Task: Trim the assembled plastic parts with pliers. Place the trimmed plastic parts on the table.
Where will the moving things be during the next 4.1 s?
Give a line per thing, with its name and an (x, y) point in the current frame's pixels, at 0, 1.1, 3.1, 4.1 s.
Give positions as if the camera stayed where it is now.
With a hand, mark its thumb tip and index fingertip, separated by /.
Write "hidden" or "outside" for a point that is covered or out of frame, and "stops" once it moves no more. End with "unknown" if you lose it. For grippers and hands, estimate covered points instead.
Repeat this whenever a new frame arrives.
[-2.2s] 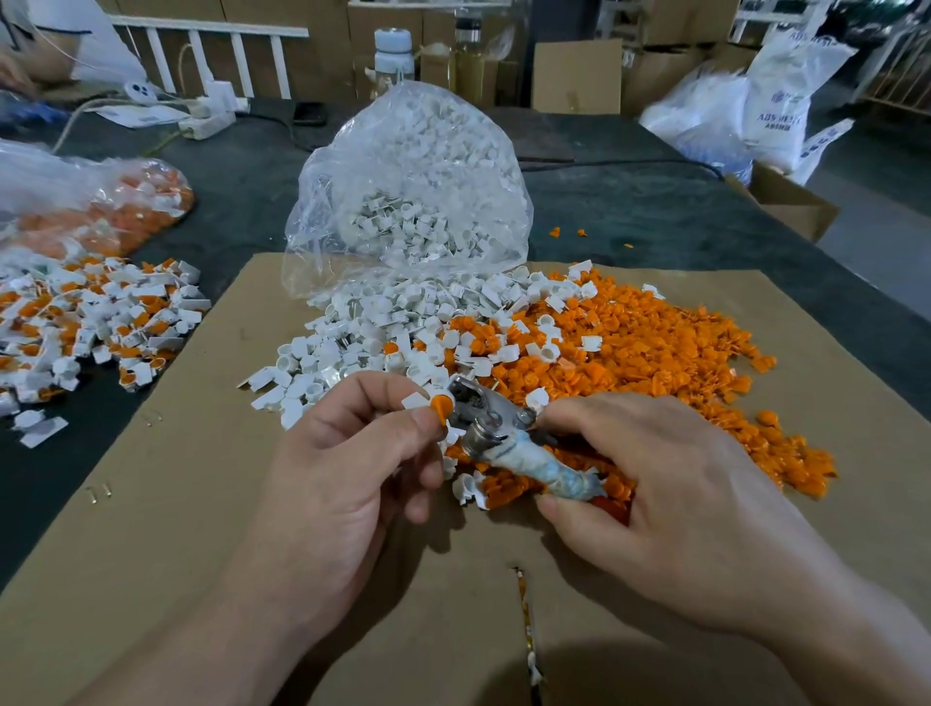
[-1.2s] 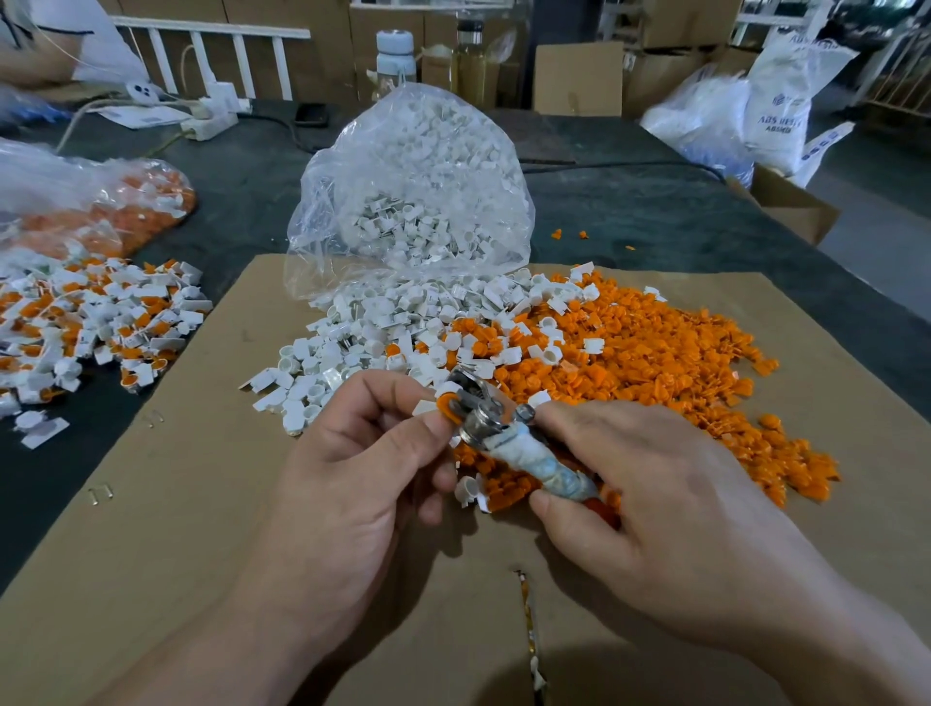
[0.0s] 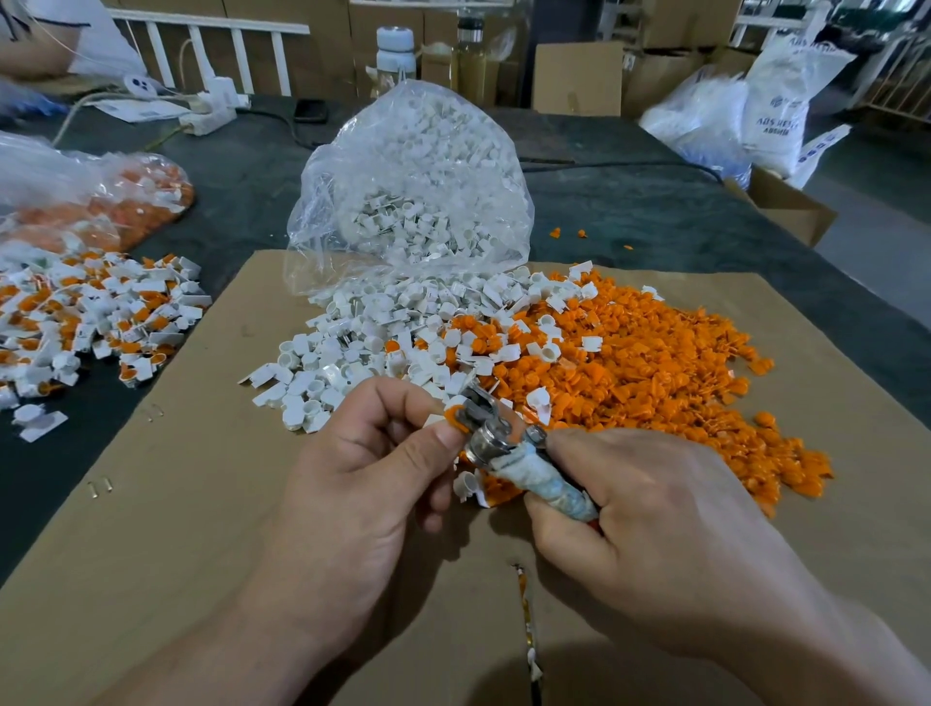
pliers with tape-wrapped red handles: (521, 460) (531, 439) stops
assembled white and orange plastic part: (448, 418) (499, 455) hidden hidden
left hand: (459, 433)/(445, 435) (481, 444)/(491, 463) (294, 334)/(302, 320) (500, 520)/(469, 489)
right hand: (528, 495)/(565, 520) (509, 442)/(522, 461) (480, 504)/(510, 513) (476, 505)/(474, 457)

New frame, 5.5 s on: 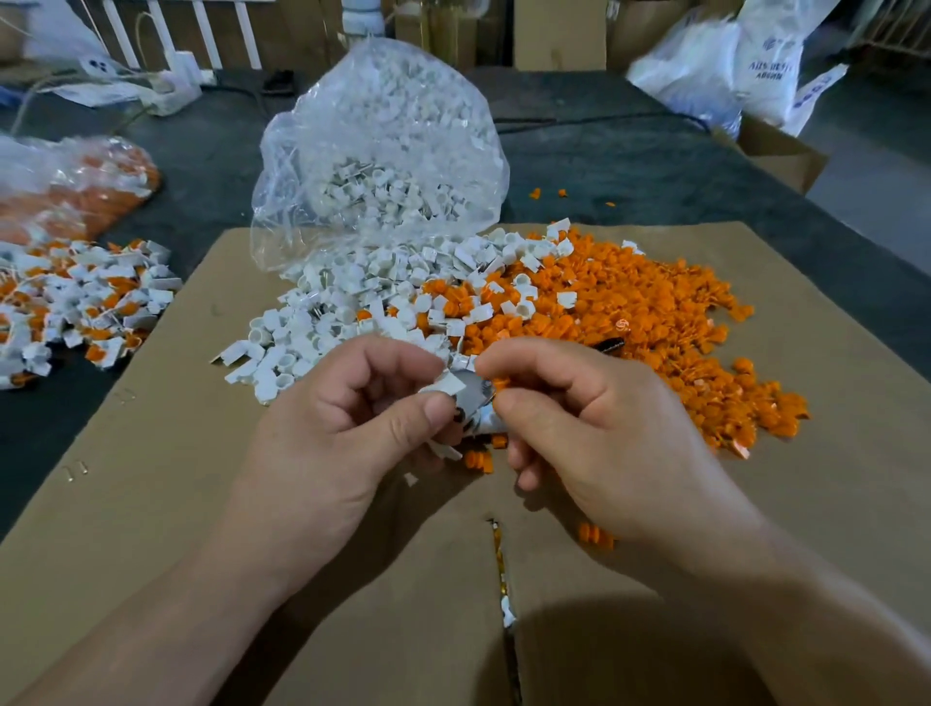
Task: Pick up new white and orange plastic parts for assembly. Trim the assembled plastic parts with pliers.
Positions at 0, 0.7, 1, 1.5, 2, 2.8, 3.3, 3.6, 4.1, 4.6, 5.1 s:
small white plastic part: (444, 387) (432, 382) (428, 383) (440, 405) (455, 407) (441, 408) (440, 406) (432, 404) (437, 400) stops
small orange plastic part: (499, 386) (468, 389) (466, 389) (465, 411) (471, 410) (459, 412) (455, 415) (449, 414) (454, 414) stops
left hand: (450, 411)/(448, 377) (468, 430)/(434, 336) (471, 437)/(439, 348) (487, 446)/(454, 359) (468, 451)/(470, 394) (465, 427)/(473, 394) (457, 437)/(464, 380) (452, 443)/(465, 403) (456, 425)/(457, 395) (461, 414)/(455, 403) (463, 419)/(447, 409)
right hand: (501, 391)/(466, 370) (481, 407)/(462, 368) (477, 408)/(460, 375) (480, 404)/(449, 403) (478, 413)/(471, 384) (463, 417)/(454, 390) (470, 421)/(449, 392) (462, 431)/(442, 404) (464, 410)/(452, 409) (459, 417)/(457, 406) (465, 406)/(456, 399)

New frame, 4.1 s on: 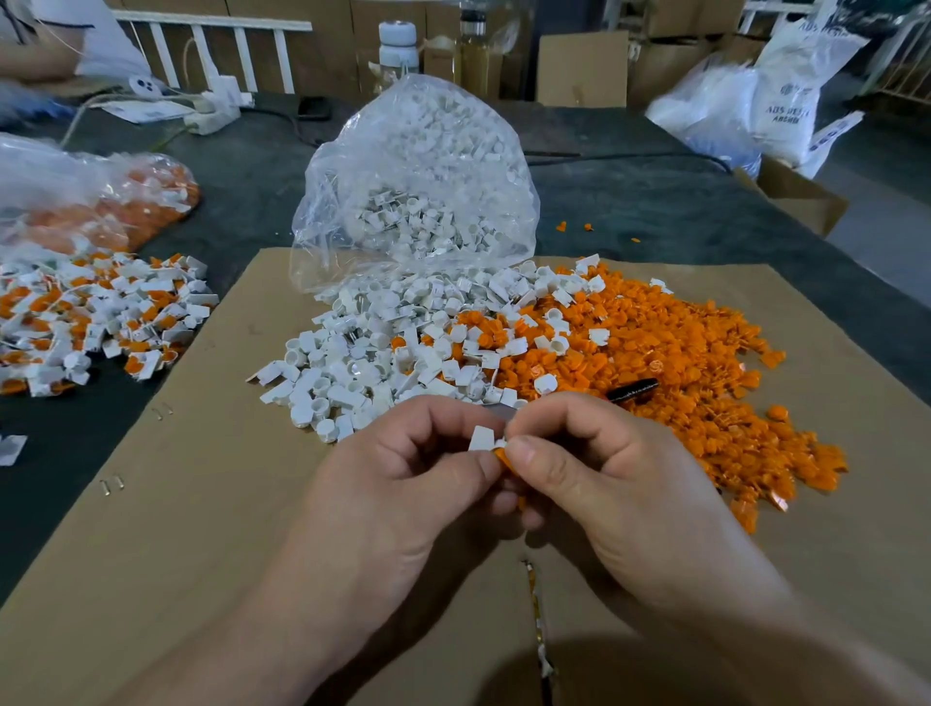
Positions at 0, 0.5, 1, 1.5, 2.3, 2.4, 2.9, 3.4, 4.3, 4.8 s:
pliers with tape-wrapped red handles: (631, 390) (631, 390) (631, 390) (536, 446) (554, 416) (571, 396) (537, 450) (538, 439) (539, 453) (549, 463)
small white plastic part: (483, 440) (489, 444) (490, 445) (435, 408) (419, 404) (410, 400) (434, 399) (434, 398) (461, 411) (467, 418)
small orange plastic part: (502, 456) (506, 467) (507, 460) (456, 419) (439, 413) (430, 408) (456, 403) (456, 405) (480, 422) (484, 430)
left hand: (504, 467)/(501, 434) (510, 457)/(502, 444) (515, 463)/(493, 449) (451, 443)/(444, 447) (438, 436)/(423, 436) (429, 430)/(421, 433) (465, 424)/(460, 420) (461, 421)/(454, 424) (468, 435)/(474, 430) (469, 440)/(481, 439)
right hand: (513, 452)/(499, 450) (508, 460)/(505, 448) (513, 448)/(503, 441) (542, 484)/(544, 376) (564, 446)/(572, 406) (583, 426)/(590, 389) (566, 486)/(552, 446) (560, 474)/(538, 426) (536, 477)/(561, 475) (531, 501)/(571, 485)

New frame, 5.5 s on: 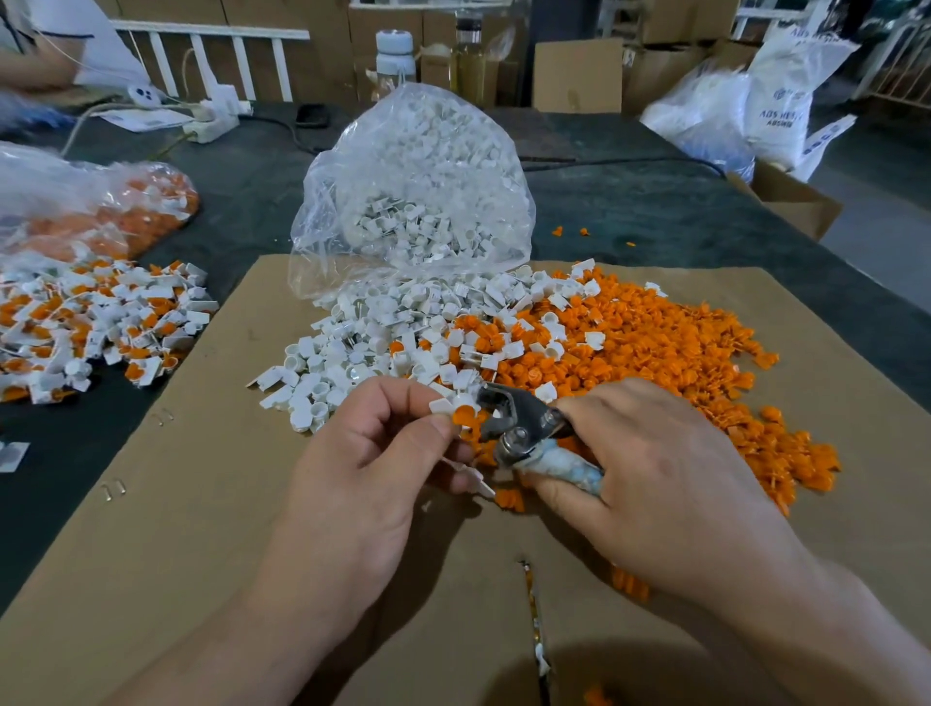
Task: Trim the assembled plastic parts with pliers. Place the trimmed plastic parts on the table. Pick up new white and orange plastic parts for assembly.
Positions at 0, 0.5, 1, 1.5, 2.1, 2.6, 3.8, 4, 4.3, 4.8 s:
small white plastic part: (444, 408) (464, 433) (500, 445) (507, 459) (508, 464) (538, 494) hidden hidden hidden hidden
small orange plastic part: (464, 416) (481, 440) hidden hidden (524, 464) hidden hidden hidden hidden hidden
left hand: (442, 419)/(456, 432) (466, 442)/(470, 454) (496, 429)/(500, 473) (502, 453)/(501, 472) (505, 449)/(507, 482) (533, 498)/(526, 484) outside/(604, 542) outside/(634, 541) outside/(603, 536) (566, 507)/(579, 476)
right hand: (536, 472)/(562, 443) (502, 451)/(531, 419) (519, 429)/(520, 443) (511, 440)/(521, 486) (521, 455)/(528, 475) (541, 498)/(567, 547) unknown

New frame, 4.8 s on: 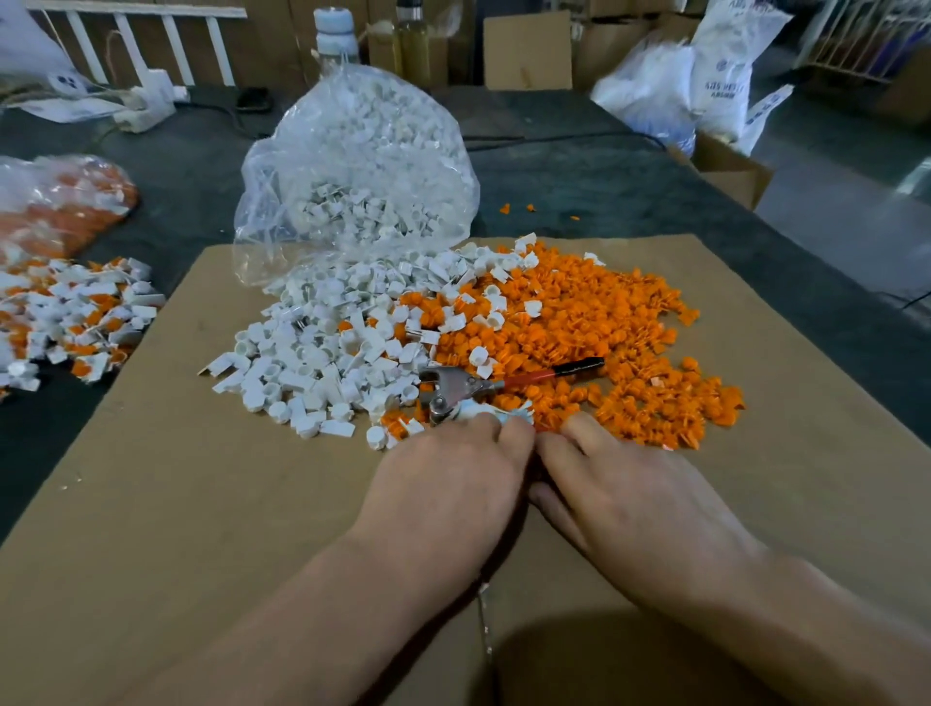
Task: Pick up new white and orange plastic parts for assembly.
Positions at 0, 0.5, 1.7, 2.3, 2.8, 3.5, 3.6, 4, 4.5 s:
small white plastic part: hidden hidden (412, 380) (419, 366) (428, 369) (437, 366) (439, 367) (437, 376) (432, 377)
small orange plastic part: hidden hidden (510, 356) (505, 344) (467, 357) (445, 380) (448, 381) (447, 387) (444, 389)
left hand: (504, 457)/(516, 429) (389, 393)/(365, 395) (423, 391)/(416, 353) (432, 385)/(427, 347) (431, 385)/(430, 355) (430, 388)/(434, 374) (441, 397)/(434, 386) (438, 399)/(442, 382) (446, 407)/(445, 392)
right hand: (531, 495)/(544, 470) (494, 402)/(507, 385) (502, 373)/(486, 330) (505, 342)/(495, 348) (475, 370)/(463, 349) (452, 383)/(442, 385) (453, 377)/(446, 385) (452, 379)/(447, 391) (453, 384)/(440, 387)

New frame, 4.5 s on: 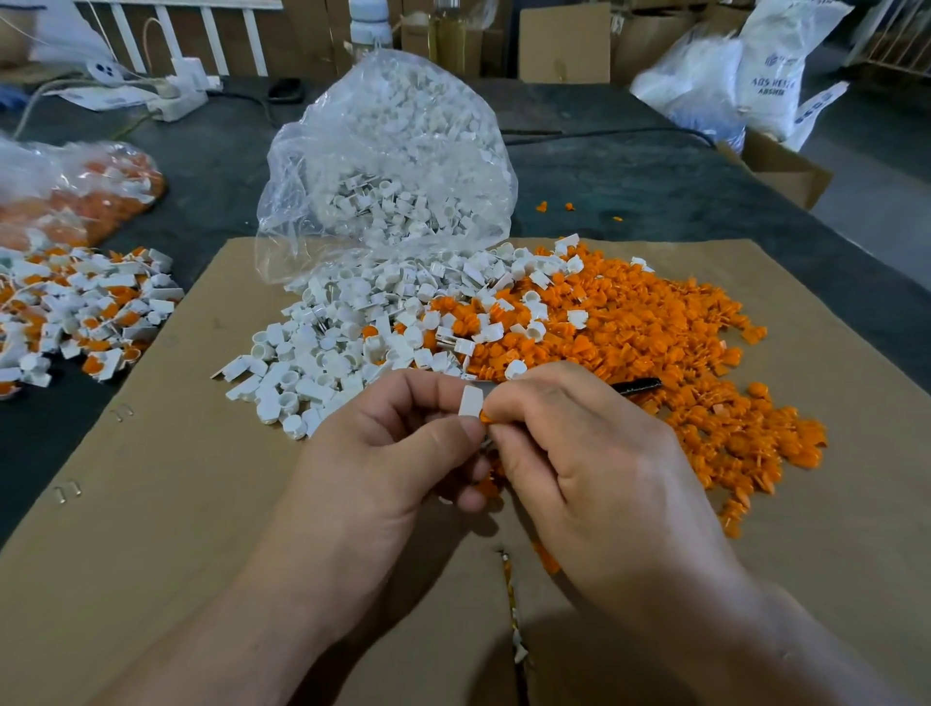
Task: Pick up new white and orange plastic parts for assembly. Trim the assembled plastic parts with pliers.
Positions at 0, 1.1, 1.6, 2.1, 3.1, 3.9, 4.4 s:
pliers with tape-wrapped red handles: (636, 387) (528, 430) (540, 358) (534, 409) (534, 428) stops
small white plastic part: (471, 402) (419, 373) (412, 365) (418, 369) (436, 377) stops
small orange plastic part: (484, 418) (437, 384) (431, 375) (437, 381) (451, 397) stops
left hand: (487, 440)/(485, 420) (438, 415)/(433, 396) (432, 411)/(427, 386) (434, 426)/(432, 394) (431, 409)/(444, 392) (431, 417)/(444, 395) (433, 407)/(442, 388)
right hand: (497, 414)/(479, 414) (567, 471)/(540, 364) (568, 411)/(564, 365) (589, 455)/(541, 401) (577, 465)/(551, 431) (571, 475)/(552, 463) (564, 469)/(565, 468)

